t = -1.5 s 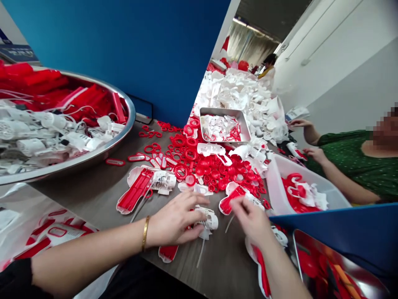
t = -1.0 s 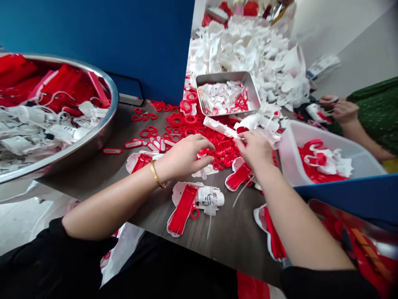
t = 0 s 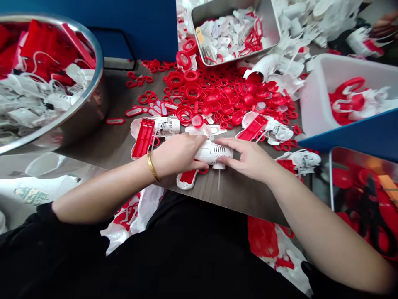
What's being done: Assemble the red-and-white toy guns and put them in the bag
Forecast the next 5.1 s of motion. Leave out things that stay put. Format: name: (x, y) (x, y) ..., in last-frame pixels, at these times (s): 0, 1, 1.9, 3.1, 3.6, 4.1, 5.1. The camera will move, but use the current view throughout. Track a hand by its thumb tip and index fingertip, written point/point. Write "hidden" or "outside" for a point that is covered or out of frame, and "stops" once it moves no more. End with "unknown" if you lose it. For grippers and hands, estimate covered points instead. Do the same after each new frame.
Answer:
red-and-white toy gun body: (193, 170) (198, 170) (225, 193) (231, 195) (236, 192) (236, 191) (229, 187)
white vented gun shell half: (210, 152) (213, 152) (221, 212) (226, 212) (233, 211) (233, 210) (224, 203)
left hand: (207, 167)/(204, 142) (209, 171)/(208, 144) (218, 218)/(207, 185) (218, 226)/(210, 191) (227, 227)/(219, 185) (225, 225)/(216, 186) (221, 222)/(213, 185)
right hand: (219, 157)/(213, 140) (228, 168)/(227, 165) (223, 243)/(244, 172) (255, 231)/(261, 200) (263, 225)/(269, 196) (264, 223)/(270, 197) (251, 214)/(259, 193)

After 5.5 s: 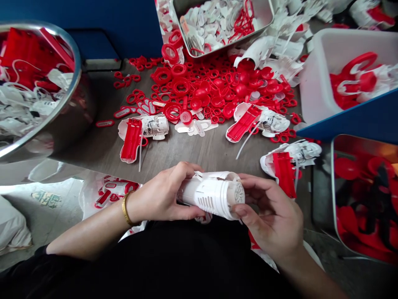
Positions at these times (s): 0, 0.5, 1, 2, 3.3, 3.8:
red-and-white toy gun body: (211, 184) (214, 190) (214, 209) (214, 204) (193, 170) (194, 163)
white vented gun shell half: (206, 198) (206, 201) (209, 225) (209, 221) (170, 124) (175, 118)
left hand: (204, 215)/(199, 180) (208, 223)/(213, 173) (210, 231)/(221, 188) (207, 234)/(221, 182) (204, 157)/(203, 126) (200, 176)/(208, 146)
right hand: (232, 209)/(240, 185) (228, 225)/(240, 179) (236, 233)/(240, 205) (240, 226)/(243, 200) (222, 167)/(216, 156) (219, 160)/(212, 150)

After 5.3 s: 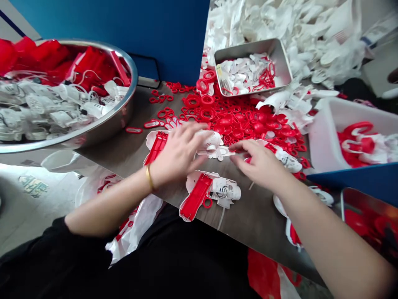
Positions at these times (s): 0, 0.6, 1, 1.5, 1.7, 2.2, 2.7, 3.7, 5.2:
red-and-white toy gun body: (206, 190) (206, 190) (198, 200) (198, 201) (199, 198) (216, 198) (227, 214) (240, 257) (220, 204)
white vented gun shell half: (202, 141) (220, 186) (218, 188) (217, 188) (220, 187) (218, 194) (222, 214) (237, 273) (219, 190)
left hand: (208, 158)/(211, 137) (207, 195)/(213, 170) (207, 196)/(213, 173) (214, 200)/(212, 173) (216, 199)/(213, 175) (217, 216)/(215, 177) (226, 242)/(213, 199) (233, 296)/(217, 238) (211, 224)/(215, 197)
right hand: (229, 155)/(226, 149) (234, 201)/(228, 172) (231, 201)/(229, 177) (228, 200)/(226, 179) (228, 201)/(226, 180) (231, 219)/(226, 216) (241, 238)/(238, 230) outside/(269, 245) (241, 260)/(232, 220)

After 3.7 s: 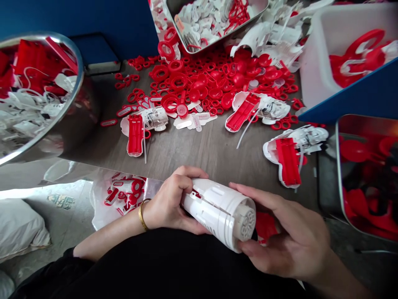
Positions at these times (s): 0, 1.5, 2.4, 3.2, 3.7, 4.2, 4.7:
red-and-white toy gun body: (218, 206) (199, 167) (194, 183) (176, 165) (162, 145) (156, 160) (180, 174)
white vented gun shell half: (210, 218) (191, 153) (186, 181) (156, 158) (155, 141) (145, 153) (176, 169)
large red muzzle ring: hidden hidden hidden hidden hidden (199, 151) (213, 141)
left hand: (214, 238)/(192, 195) (183, 184)/(194, 162) (202, 207)/(201, 161) (160, 171)/(163, 128) (156, 145)/(164, 116) (138, 151)/(156, 125) (187, 185)/(188, 146)
right hand: (237, 236)/(238, 187) (224, 209)/(214, 179) (200, 207)/(206, 159) (201, 147)/(197, 149) (192, 90)/(190, 85) (202, 135)/(203, 141) (205, 157)/(199, 137)

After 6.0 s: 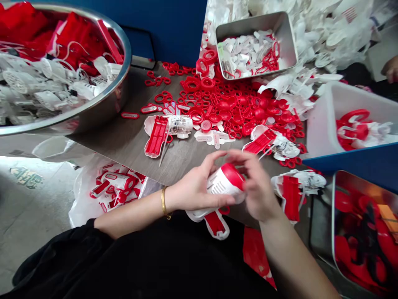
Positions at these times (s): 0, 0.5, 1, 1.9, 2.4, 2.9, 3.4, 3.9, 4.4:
red-and-white toy gun body: (215, 198) (198, 183) (190, 174) (194, 173) (192, 170) (190, 166) (196, 150) (195, 145) (197, 150)
white vented gun shell half: (218, 187) (196, 163) (189, 159) (194, 157) (190, 154) (193, 153) (194, 149) (193, 146) (195, 150)
large red muzzle ring: (234, 176) (204, 147) (198, 141) (204, 142) (200, 137) (202, 139) (203, 138) (201, 136) (204, 140)
left hand: (237, 205)/(227, 157) (204, 159)/(198, 131) (204, 166)/(196, 131) (208, 165)/(201, 133) (201, 154)/(200, 130) (202, 158)/(205, 136) (197, 157)/(206, 138) (197, 152)/(205, 134) (200, 160)/(206, 137)
right hand: (246, 185)/(231, 158) (222, 127)/(218, 124) (261, 120)/(257, 121) (252, 133)/(248, 135) (266, 126)/(263, 130) (250, 112)/(252, 115) (170, 83)/(169, 72) (171, 92)/(176, 87) (177, 107)/(174, 101)

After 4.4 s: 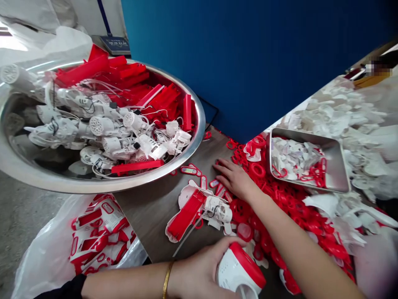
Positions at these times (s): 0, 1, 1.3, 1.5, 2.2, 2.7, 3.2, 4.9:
red-and-white toy gun body: (236, 276) outside outside outside outside outside outside outside
white vented gun shell half: (233, 272) outside outside outside outside (205, 288) (210, 293) outside
large red muzzle ring: (248, 264) (262, 292) (260, 293) outside outside (213, 264) (212, 266) hidden
left hand: outside/(246, 250) outside/(259, 264) outside/(258, 265) outside/(272, 280) outside outside outside outside
right hand: (215, 175)/(212, 166) (258, 295)/(254, 276) outside outside outside (275, 254)/(271, 248) outside outside

